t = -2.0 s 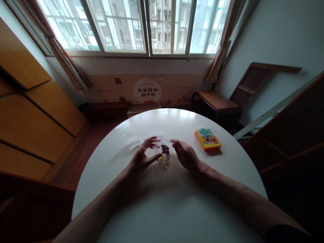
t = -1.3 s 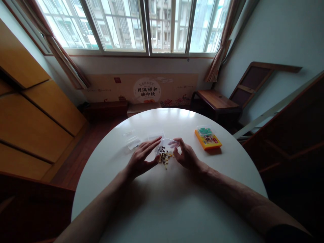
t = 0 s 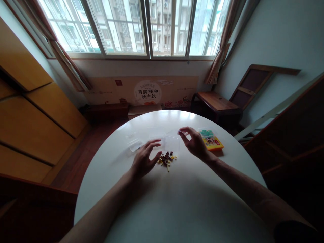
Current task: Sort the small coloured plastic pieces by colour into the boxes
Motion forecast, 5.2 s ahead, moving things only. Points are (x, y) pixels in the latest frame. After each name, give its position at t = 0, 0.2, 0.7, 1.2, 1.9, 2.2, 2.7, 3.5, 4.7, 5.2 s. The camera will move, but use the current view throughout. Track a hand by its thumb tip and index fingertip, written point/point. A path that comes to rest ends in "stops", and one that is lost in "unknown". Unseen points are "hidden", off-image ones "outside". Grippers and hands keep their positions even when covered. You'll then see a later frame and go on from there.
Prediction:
clear plastic hinged box: (207, 133) (207, 133) (207, 133) (207, 133) (178, 152) (163, 152) (164, 154) (166, 149) (173, 146) (179, 140)
small green plastic pieces: (207, 133) (207, 133) (207, 133) (207, 133) (179, 152) (164, 153) (164, 154) (165, 151) (168, 159) (168, 159)
left hand: (160, 152)/(161, 147) (161, 156)/(163, 149) (161, 157)/(165, 154) (163, 157)/(166, 154) (166, 162)/(165, 148) (162, 158)/(160, 146) (164, 161)/(162, 147) (164, 158)/(159, 140) (164, 158)/(168, 146) (166, 160)/(165, 155)
right hand: (180, 133)/(179, 133) (179, 126)/(177, 127) (175, 130)/(174, 124) (204, 139)/(207, 126) (177, 159)/(176, 146) (166, 160)/(162, 149) (169, 160)/(163, 151) (178, 150)/(174, 145) (181, 146)/(180, 143) (187, 138)/(188, 137)

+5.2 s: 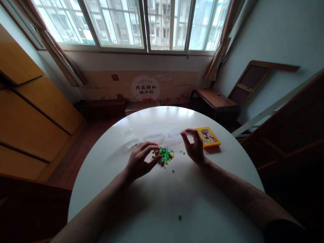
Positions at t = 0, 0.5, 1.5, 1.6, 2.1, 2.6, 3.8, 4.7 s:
clear plastic hinged box: (175, 136) (176, 133) (186, 131) (185, 131) (184, 132) (186, 132) stops
orange plastic hinged box: (207, 138) (207, 138) (207, 138) (207, 138) (207, 138) (207, 138) (205, 143) (153, 153)
left hand: (161, 157)/(160, 152) (181, 202)/(183, 202) (155, 148)/(154, 143) (149, 143)/(146, 136) (137, 145)/(136, 143) (138, 144)/(141, 143) (159, 152)/(157, 142) (156, 163)/(151, 137)
right hand: (183, 134)/(184, 133) (183, 132)/(184, 131) (189, 121)/(186, 121) (189, 121)/(187, 120) (185, 122)/(183, 122) (188, 122)/(187, 124) (203, 154)/(198, 134) (168, 161)/(156, 141)

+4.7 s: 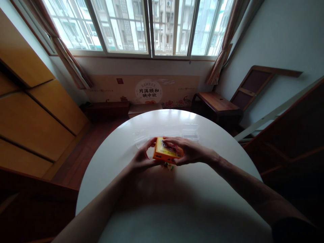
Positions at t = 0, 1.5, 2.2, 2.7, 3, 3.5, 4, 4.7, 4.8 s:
orange plastic hinged box: (166, 150) (173, 150) (195, 142) (217, 136) (218, 135) (212, 135) (211, 138) (209, 135) (209, 135)
left hand: (163, 162)/(158, 138) (156, 156)/(163, 149) (163, 158)/(165, 151) (161, 153)/(163, 150) (162, 153)/(164, 150) (163, 154)/(164, 149) (166, 160)/(168, 149) (169, 169)/(169, 144) (169, 170)/(169, 145)
right hand: (174, 161)/(163, 141) (197, 153)/(190, 149) (210, 133)/(209, 131) (231, 124)/(230, 123) (223, 124)/(222, 123) (212, 123)/(208, 118) (207, 125)/(204, 120) (209, 150)/(205, 135) (208, 150)/(204, 135)

